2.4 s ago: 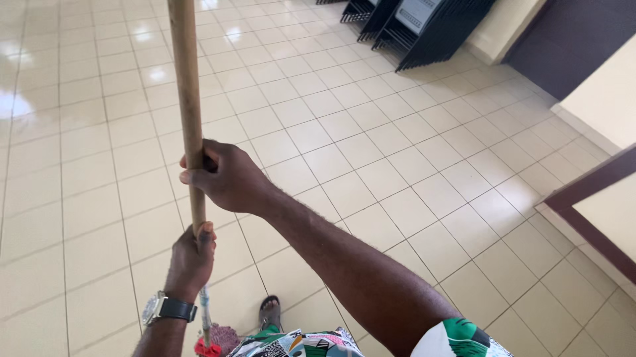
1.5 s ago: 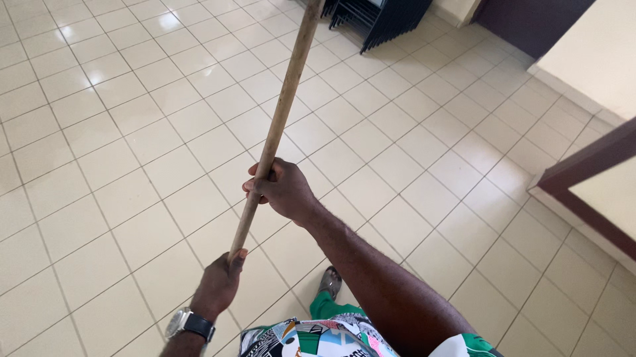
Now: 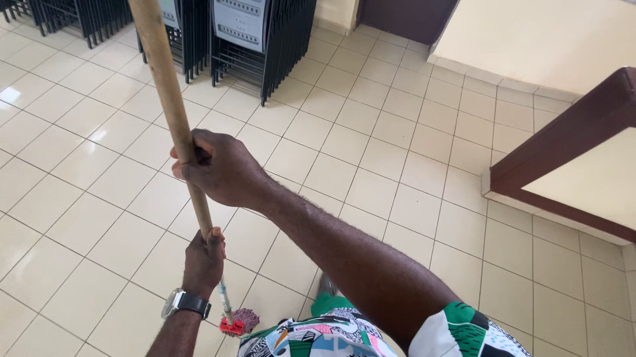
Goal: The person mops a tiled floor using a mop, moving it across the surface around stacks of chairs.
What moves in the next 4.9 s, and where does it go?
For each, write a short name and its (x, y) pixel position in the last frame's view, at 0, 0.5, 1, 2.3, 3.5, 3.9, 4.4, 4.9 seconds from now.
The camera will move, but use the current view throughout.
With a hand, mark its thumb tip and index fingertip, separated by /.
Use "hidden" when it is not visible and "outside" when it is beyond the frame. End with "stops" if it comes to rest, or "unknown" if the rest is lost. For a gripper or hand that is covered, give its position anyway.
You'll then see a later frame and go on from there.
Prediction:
string mop with wooden handle: (205, 220) (221, 126) (234, 84) outside outside outside outside outside
left hand: (217, 226)/(222, 243) (227, 139)/(230, 162) (239, 94)/(237, 115) (225, 7)/(220, 9) (226, 8)/(221, 8) (211, 8)/(212, 7) (222, 10)/(221, 12) (206, 16)/(207, 16)
right hand: (175, 171)/(179, 159) (200, 59)/(198, 54) (213, 22)/(209, 16) outside outside outside outside outside

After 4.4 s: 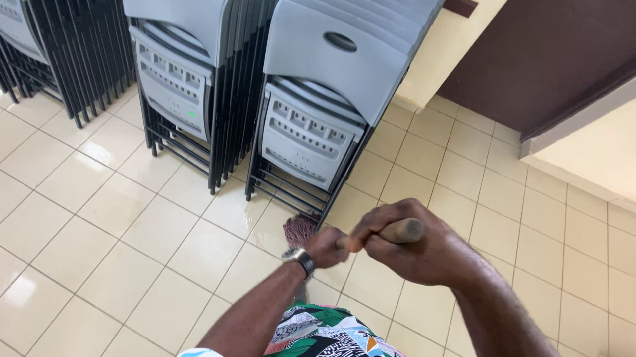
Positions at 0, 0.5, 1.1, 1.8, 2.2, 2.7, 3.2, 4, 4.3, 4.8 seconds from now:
string mop with wooden handle: (341, 243) (310, 219) (227, 122) (242, 96) (245, 84) (246, 67) (260, 77) (299, 162) (276, 156) (186, 125)
left hand: (345, 251)/(344, 256) (306, 220)/(307, 222) (244, 143)/(242, 143) (254, 98)/(261, 105) (236, 115)/(237, 117) (257, 71)/(264, 83) (279, 94)/(273, 99) (311, 178)/(311, 180) (293, 172)/(292, 179) (213, 133)/(206, 142)
right hand: (371, 242)/(355, 247) (339, 255)/(336, 253) (226, 100)/(223, 103) (217, 103)/(214, 98) (219, 97)/(216, 87) (229, 71)/(225, 72) (270, 53)/(263, 57) (311, 143)/(304, 145) (292, 128)/(287, 132) (169, 129)/(165, 128)

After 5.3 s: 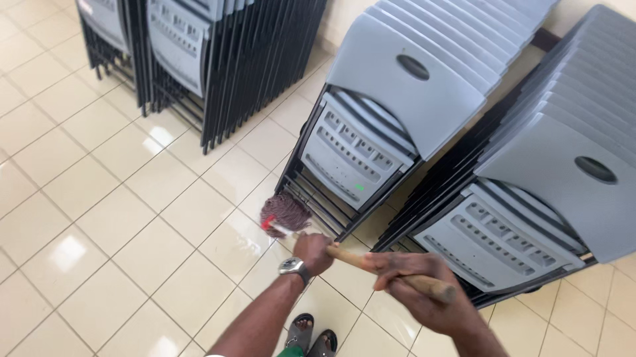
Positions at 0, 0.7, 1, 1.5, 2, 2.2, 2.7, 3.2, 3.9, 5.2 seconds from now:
string mop with wooden handle: (336, 252) (317, 184) (330, 151) (367, 81) (333, 79) (327, 57) (297, 27) (307, 2) (285, 37) (309, 148)
left hand: (334, 250)/(332, 255) (322, 188)/(318, 195) (330, 154)/(334, 155) (341, 152)/(331, 127) (347, 110)/(337, 115) (344, 92)/(328, 100) (316, 44)/(305, 51) (308, 20)/(311, 22) (334, 39)/(328, 46) (323, 158)/(314, 169)
right hand: (386, 283)/(382, 288) (338, 202)/(335, 202) (314, 181)/(311, 167) (356, 97)/(355, 94) (320, 70)/(327, 70) (326, 35)/(333, 41) (288, 18)/(281, 13) (290, 5)/(292, 4) (335, 14)/(327, 19) (339, 121)/(328, 122)

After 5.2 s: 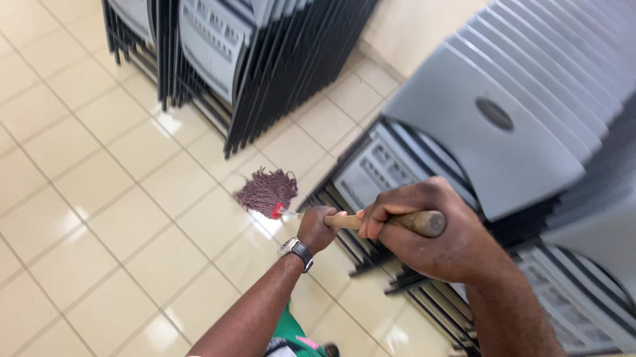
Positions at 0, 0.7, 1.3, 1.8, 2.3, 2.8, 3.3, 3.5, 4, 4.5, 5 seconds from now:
string mop with wooden handle: (335, 221) outside (243, 335) outside outside outside outside outside outside outside outside
left hand: (346, 213)/(334, 225) outside (270, 300)/(256, 297) outside outside outside (264, 347)/(258, 328) outside outside outside outside
right hand: (392, 232)/(375, 230) outside outside outside outside outside outside outside outside outside outside

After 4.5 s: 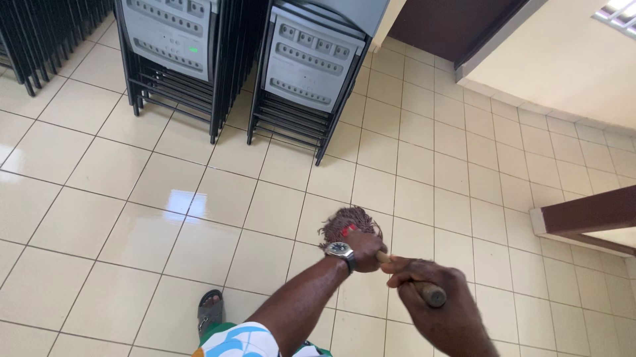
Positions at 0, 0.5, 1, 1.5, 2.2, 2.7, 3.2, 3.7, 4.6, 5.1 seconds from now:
string mop with wooden handle: (382, 257) (285, 232) (274, 258) (299, 273) (170, 253) (263, 255) (380, 299) (336, 271) (243, 275) outside
left hand: (378, 262)/(380, 263) (295, 231)/(292, 230) (304, 247)/(287, 260) (344, 279)/(333, 292) (202, 237)/(196, 245) (282, 253)/(271, 253) (392, 304)/(391, 303) (346, 273)/(340, 272) (259, 270)/(249, 267) outside
right hand: (402, 287)/(388, 272) (296, 294)/(286, 298) (286, 318)/(296, 296) (275, 307)/(287, 315) (181, 306)/(152, 303) (289, 293)/(278, 287) (400, 333)/(385, 323) (375, 295)/(359, 279) (276, 327)/(266, 335) outside

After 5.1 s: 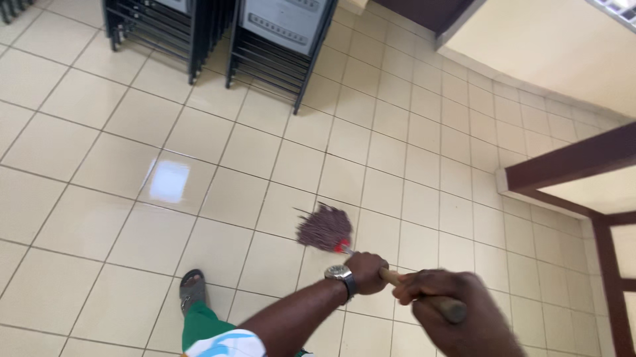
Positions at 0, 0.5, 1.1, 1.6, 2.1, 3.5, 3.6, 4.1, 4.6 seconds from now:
string mop with wooden handle: (387, 275) (364, 262) (154, 188) (239, 225) (386, 328) (307, 307) (346, 333) outside (236, 290)
left hand: (388, 279)/(383, 279) (364, 267)/(359, 271) (178, 202)/(165, 193) (260, 233)/(248, 231) (396, 340)/(388, 334) (312, 300)/(303, 298) (348, 325)/(337, 323) outside (254, 280)/(253, 281)
right hand: (417, 299)/(399, 297) (415, 282)/(402, 275) (179, 191)/(169, 196) (273, 233)/(268, 239) (397, 356)/(388, 348) (368, 354)/outside outside outside (259, 346)/(254, 354)

